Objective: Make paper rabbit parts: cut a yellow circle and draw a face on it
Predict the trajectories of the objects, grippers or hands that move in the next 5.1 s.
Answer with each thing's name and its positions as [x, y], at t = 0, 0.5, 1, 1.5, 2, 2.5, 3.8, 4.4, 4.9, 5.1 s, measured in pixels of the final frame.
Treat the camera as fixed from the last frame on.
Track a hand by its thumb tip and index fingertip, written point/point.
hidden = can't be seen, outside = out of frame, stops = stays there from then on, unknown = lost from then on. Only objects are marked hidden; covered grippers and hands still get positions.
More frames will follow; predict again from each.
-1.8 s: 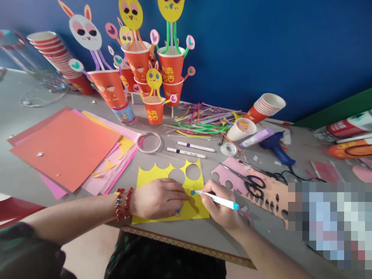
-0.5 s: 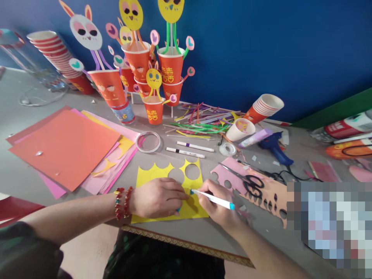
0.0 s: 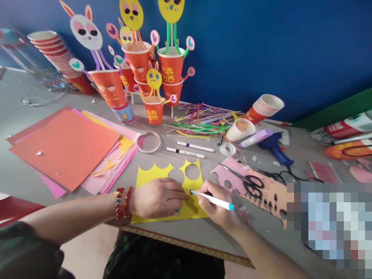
white marker with teal end: [215, 201] [215, 201] [215, 201] [220, 201] [231, 199] [226, 201] [223, 201] stops
right hand: [201, 193]/[204, 201] [201, 194]/[205, 202] [201, 194]/[204, 202] [204, 193]/[207, 202] [210, 190]/[212, 195] [210, 192]/[213, 199] [209, 192]/[211, 200] [208, 194]/[212, 202] stops

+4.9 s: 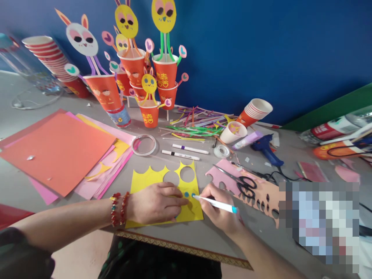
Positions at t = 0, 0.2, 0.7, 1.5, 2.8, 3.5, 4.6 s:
white marker with teal end: [216, 204] [216, 204] [217, 204] [219, 204] [219, 202] [217, 201] [224, 202]

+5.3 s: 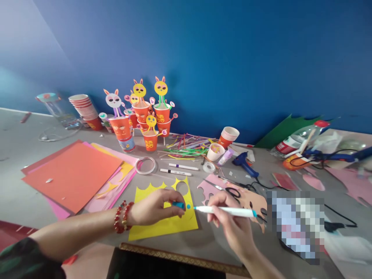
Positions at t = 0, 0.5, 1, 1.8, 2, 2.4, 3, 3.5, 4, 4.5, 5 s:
white marker with teal end: [226, 211] [219, 208] [224, 223] [183, 172] stops
teal marker cap: [178, 205] [189, 205] [195, 220] [174, 176] [171, 169] stops
white marker with black tip: [176, 172] [176, 172] [176, 172] [176, 172] [182, 170] [214, 201] [284, 202] [221, 208] [212, 206] [206, 208] [205, 208]
left hand: [186, 212]/[183, 211] [197, 212]/[194, 215] [203, 229]/[196, 231] [175, 166]/[173, 166] [167, 170]/[167, 171] [188, 199]/[186, 198] [164, 203]/[159, 216] [178, 228]/[173, 223] [173, 230]/[173, 226] [175, 230]/[171, 225] [176, 229]/[172, 227]
right hand: [213, 203]/[211, 210] [202, 203]/[201, 211] [205, 215]/[203, 226] [212, 206]/[212, 215] [211, 205]/[210, 214] [197, 199]/[194, 200] [275, 193]/[273, 199] [205, 204]/[206, 208] [197, 203]/[201, 209] [193, 203]/[196, 210] [192, 204]/[195, 211]

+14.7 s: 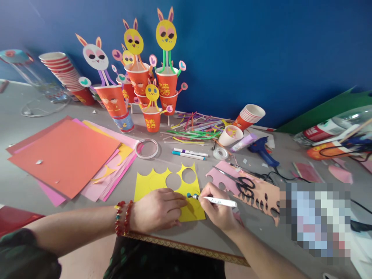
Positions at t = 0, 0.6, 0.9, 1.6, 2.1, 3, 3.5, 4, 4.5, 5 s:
white marker with black tip: [215, 201] [219, 199] [218, 200] [230, 201] [229, 201] [223, 202] stops
left hand: [184, 224]/[177, 217] [184, 224]/[177, 218] [182, 221]/[180, 217] [182, 219]/[179, 218] [188, 226]/[185, 226] [191, 228]/[188, 222] [191, 229]/[187, 220] stops
right hand: [202, 195]/[206, 202] [204, 193]/[207, 201] [203, 193]/[204, 195] [213, 194]/[213, 196] [213, 193]/[212, 193] [208, 197]/[211, 203] stops

